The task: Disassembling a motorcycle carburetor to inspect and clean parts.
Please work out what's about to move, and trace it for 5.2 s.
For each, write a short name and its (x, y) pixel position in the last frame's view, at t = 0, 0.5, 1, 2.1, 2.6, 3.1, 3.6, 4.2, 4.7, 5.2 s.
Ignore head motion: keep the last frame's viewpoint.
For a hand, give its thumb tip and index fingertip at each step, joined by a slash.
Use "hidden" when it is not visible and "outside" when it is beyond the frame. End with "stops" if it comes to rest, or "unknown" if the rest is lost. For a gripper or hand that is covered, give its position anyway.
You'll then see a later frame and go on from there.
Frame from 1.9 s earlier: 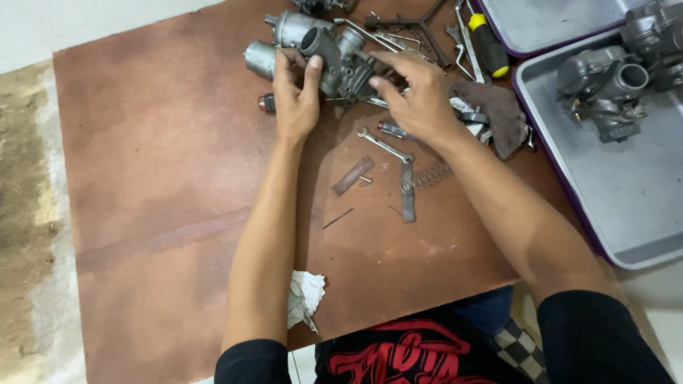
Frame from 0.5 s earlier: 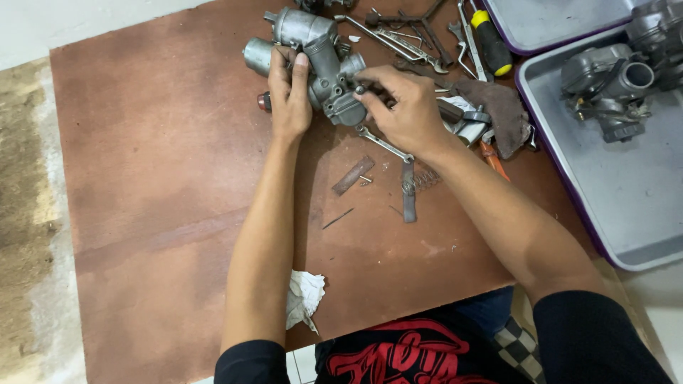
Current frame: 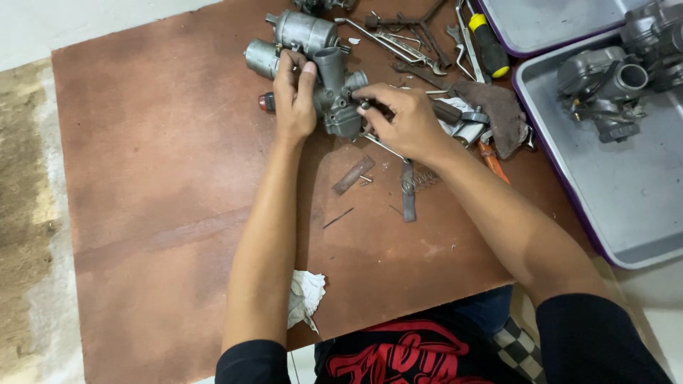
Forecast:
gray metal carburetor: (339, 96) (338, 101) (339, 99) (382, 74) (411, 65) (427, 61) (435, 63) (378, 76) (365, 93) (346, 115)
left hand: (308, 69)/(310, 70) (304, 68)/(312, 72) (291, 67)/(312, 76) (283, 60)/(309, 73) (286, 60)/(309, 72) (291, 58)/(310, 73) (295, 57)/(313, 71) (305, 60)/(310, 53) (308, 63)/(321, 61) (303, 62)/(331, 68)
right hand: (365, 111)/(355, 95) (365, 114)/(356, 95) (379, 98)/(362, 87) (401, 71)/(391, 60) (422, 59)/(395, 54) (419, 64)/(401, 68) (414, 68)/(397, 69) (401, 76)/(383, 72) (395, 88)/(381, 83) (381, 99)/(368, 103)

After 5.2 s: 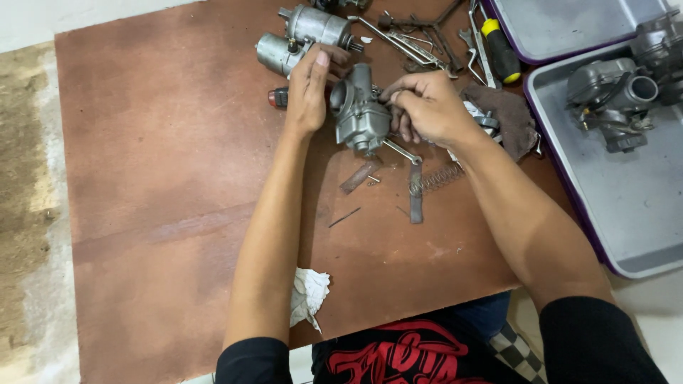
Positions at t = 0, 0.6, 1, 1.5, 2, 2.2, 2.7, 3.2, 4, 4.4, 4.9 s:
gray metal carburetor: (360, 112) (354, 117) (350, 124) (354, 129) (347, 142) stops
small clear and red screwdriver: (417, 134) (417, 134) (417, 134) (417, 134) (417, 134) (417, 134) (417, 134) (417, 134) (417, 134) (417, 134) (394, 125)
dirty brown rag: (510, 117) (510, 117) (510, 117) (510, 117) (510, 117) (510, 117) (450, 82) (451, 88) (462, 81) (503, 112) (503, 112)
left hand: (322, 55)/(347, 63) (334, 58)/(352, 72) (343, 59)/(352, 78) (343, 61)/(362, 80) (305, 46)/(362, 68) (326, 48)/(365, 69) (355, 61)/(352, 91) (373, 128)/(371, 103) (372, 114)/(367, 107) stops
right hand: (396, 98)/(382, 101) (377, 106)/(370, 115) (370, 116)/(363, 124) (378, 120)/(372, 126) (368, 120)/(355, 124) (361, 119)/(342, 108) (444, 109)/(451, 97) (450, 114)/(459, 90) (459, 100)/(458, 85) (417, 122)/(426, 110) (406, 138)/(404, 123)

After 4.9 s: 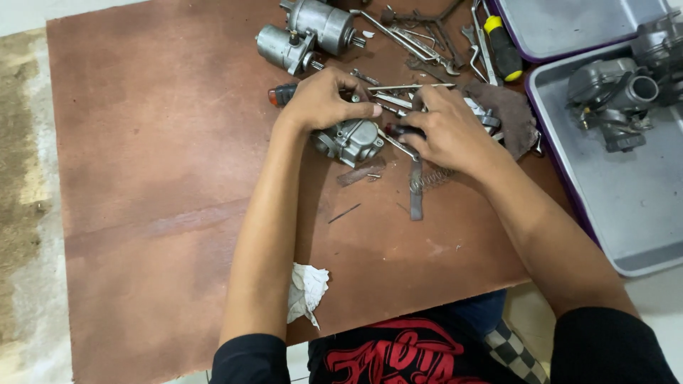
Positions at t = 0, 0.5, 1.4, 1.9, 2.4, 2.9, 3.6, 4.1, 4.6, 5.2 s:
gray metal carburetor: (349, 138) (349, 138) (348, 143) (349, 144) (349, 146) (348, 149) (349, 154) (346, 154) (345, 148) (344, 148)
small clear and red screwdriver: (403, 130) (449, 101) hidden hidden hidden hidden (419, 85) (424, 91) (362, 60) (386, 87)
left hand: (374, 115)/(364, 109) (375, 115)/(365, 108) (373, 119)/(364, 110) (368, 120)/(362, 115) (370, 120)/(360, 117) (371, 124)/(361, 117) (372, 130)/(360, 123) (370, 129)/(357, 123) (366, 120)/(350, 119) (366, 120)/(358, 110)
right hand: (406, 138)/(404, 124) (423, 104)/(423, 76) (404, 57)/(386, 79) (422, 67)/(401, 94) (418, 72)/(405, 97) (417, 78)/(407, 111) (442, 124)/(423, 154) (449, 128)/(424, 154) (377, 119)/(396, 91) (403, 116)/(379, 90)

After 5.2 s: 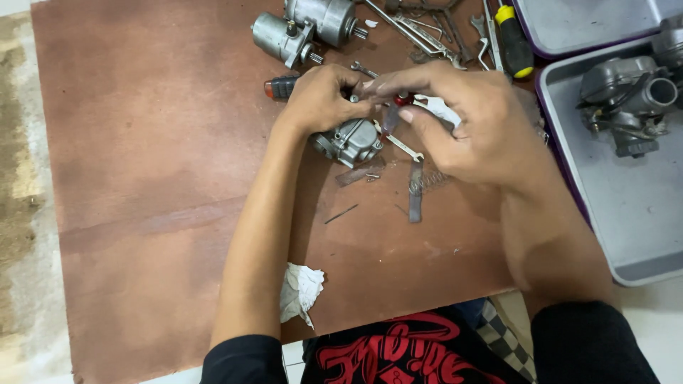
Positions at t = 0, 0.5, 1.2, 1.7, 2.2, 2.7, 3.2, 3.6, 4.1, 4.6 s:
left hand: (372, 110)/(365, 100) (372, 109)/(357, 107) stops
right hand: (411, 113)/(386, 85) (392, 121)/(384, 84) (398, 107)/(394, 77) (394, 113)/(388, 76) (410, 106)/(392, 81) (417, 107)/(390, 72) (406, 105)/(393, 76) (418, 106)/(394, 77) (402, 110)/(387, 86) (387, 124)/(383, 91)

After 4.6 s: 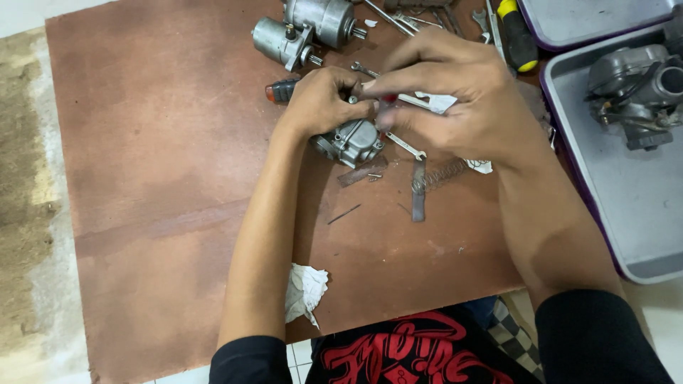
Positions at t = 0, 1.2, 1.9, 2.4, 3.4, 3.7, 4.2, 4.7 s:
small clear and red screwdriver: (385, 113) (387, 111) (491, 125) (424, 99) (452, 103) stops
small pointed metal screw: hidden hidden hidden (383, 125) (434, 30) (432, 41) (428, 48) (415, 55)
right hand: (380, 125)/(373, 92) (397, 103)/(370, 85) (387, 149)/(396, 140) (394, 124)/(384, 113) (450, 22)/(437, 29) (449, 33)/(437, 33) (442, 40)/(432, 35) (433, 52)/(431, 40)

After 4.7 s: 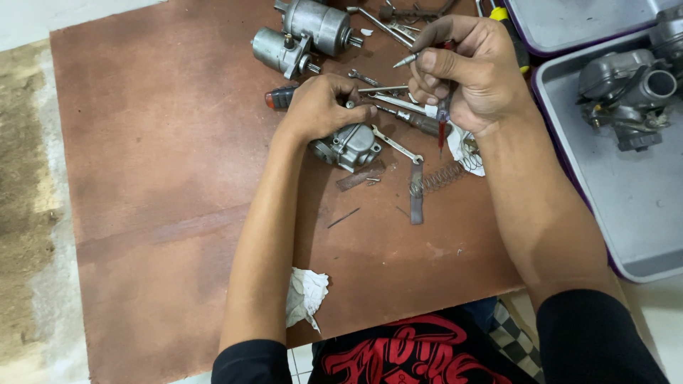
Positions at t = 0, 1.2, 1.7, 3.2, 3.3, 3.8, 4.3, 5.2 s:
small clear and red screwdriver: (443, 108) hidden hidden (413, 101) (410, 105) (420, 123) (417, 130) (401, 126)
small pointed metal screw: (406, 61) (365, 189) stops
dark brown-handled screwdriver: (418, 122) (418, 122) (418, 122) (418, 122) (418, 122) (418, 122) (418, 122) (427, 109)
left hand: (369, 115)/(355, 112) (370, 113)/(355, 110) (364, 108)/(354, 109) (366, 122)/(352, 114) (367, 121)/(347, 115) (367, 89)/(361, 101) (360, 78)/(356, 99) (360, 79)/(349, 111)
right hand: (423, 58)/(420, 47) (382, 191)/(379, 198) (358, 167)/(393, 139) (411, 77)/(393, 60) (411, 78)/(399, 63) (428, 97)/(441, 95) (423, 124)/(438, 109) (448, 111)/(432, 79)

